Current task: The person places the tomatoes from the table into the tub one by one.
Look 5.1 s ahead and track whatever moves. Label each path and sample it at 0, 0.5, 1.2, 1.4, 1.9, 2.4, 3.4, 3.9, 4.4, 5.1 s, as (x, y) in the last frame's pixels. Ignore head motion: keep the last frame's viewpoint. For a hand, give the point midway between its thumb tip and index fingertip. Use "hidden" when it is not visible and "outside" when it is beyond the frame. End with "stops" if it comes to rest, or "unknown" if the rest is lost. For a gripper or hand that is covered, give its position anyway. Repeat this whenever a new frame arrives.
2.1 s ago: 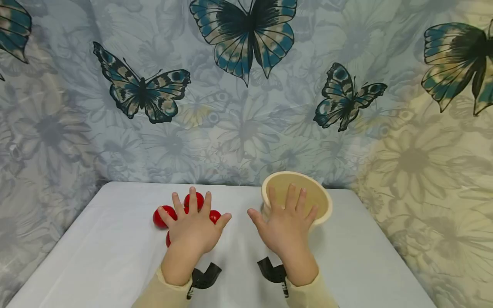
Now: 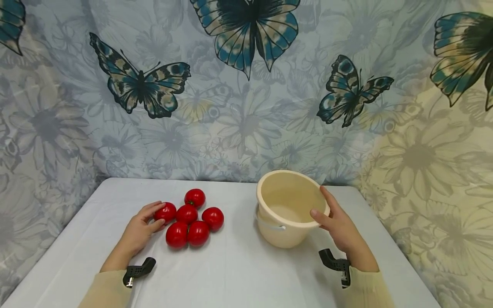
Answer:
cream plastic tub: (290, 209) (288, 209) (288, 209) (288, 209) (287, 210) (282, 212) (280, 214) stops
red tomato: (166, 213) (164, 214) (155, 209) (154, 206) (181, 190) (226, 183) (264, 192) (265, 221) stops
left hand: (171, 212) (170, 212) (159, 206) (158, 203) (184, 186) (231, 179) (272, 189) (270, 189) (269, 191) (251, 209)
right hand: (323, 198) (322, 198) (322, 199) (320, 200) (316, 204) (312, 207) (311, 206) stops

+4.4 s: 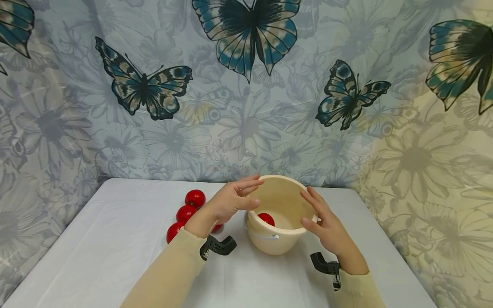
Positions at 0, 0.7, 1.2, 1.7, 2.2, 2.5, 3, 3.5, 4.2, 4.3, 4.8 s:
red tomato: (174, 233) (174, 233) (174, 233) (174, 233) (174, 233) (174, 233) (174, 233) (178, 235) (167, 227) (167, 227) (166, 223)
left hand: (268, 191) (251, 209) (185, 217) (177, 224) (177, 231) (179, 231) (181, 232) (184, 235) (171, 221) (171, 221) (169, 217)

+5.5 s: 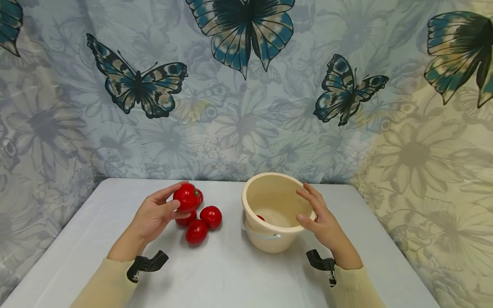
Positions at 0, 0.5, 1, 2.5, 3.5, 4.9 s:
red tomato: (187, 198) (227, 181) (251, 184) (260, 185) (273, 219) (273, 219)
left hand: (189, 192) (232, 175) (258, 180) (268, 184) (251, 183) (180, 221)

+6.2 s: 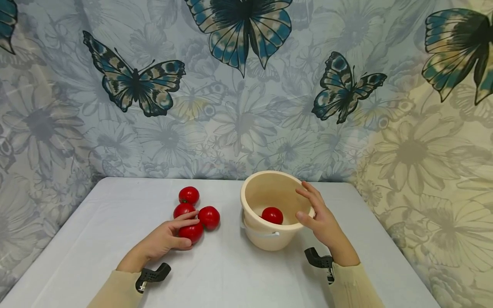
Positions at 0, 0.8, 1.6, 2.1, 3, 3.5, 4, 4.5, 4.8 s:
red tomato: (191, 232) (190, 232) (187, 233) (186, 232) (181, 228) (178, 222) (180, 222) (182, 221) (183, 219)
left hand: (202, 232) (201, 232) (197, 230) (197, 230) (193, 223) (188, 219) (191, 218) (193, 216) (193, 214)

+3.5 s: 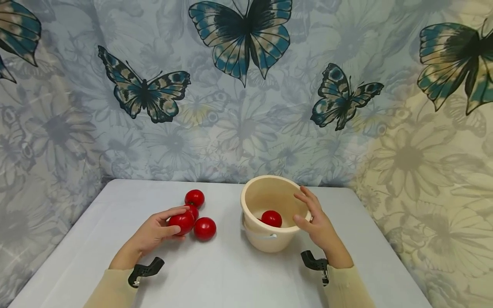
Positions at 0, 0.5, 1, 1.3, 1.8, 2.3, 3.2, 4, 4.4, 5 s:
red tomato: (182, 222) (183, 222) (185, 221) (186, 219) (189, 217) (197, 211) (242, 189) (254, 193) (264, 210) (268, 217)
left hand: (191, 219) (193, 219) (196, 217) (195, 215) (197, 214) (206, 207) (253, 187) (266, 190) (263, 190) (251, 193)

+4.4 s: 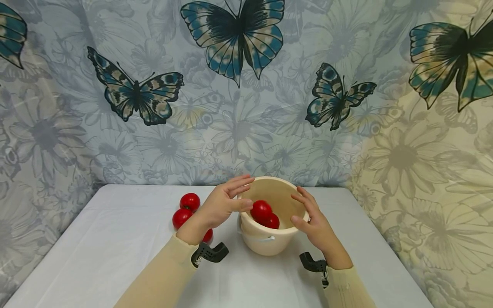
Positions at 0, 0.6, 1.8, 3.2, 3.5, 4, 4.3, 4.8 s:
red tomato: (182, 220) (182, 220) (182, 220) (181, 219) (178, 221) (175, 223) (174, 223) (166, 221)
left hand: (259, 191) (247, 194) (176, 210) (189, 217) (185, 218) (187, 219) (185, 219) (175, 216)

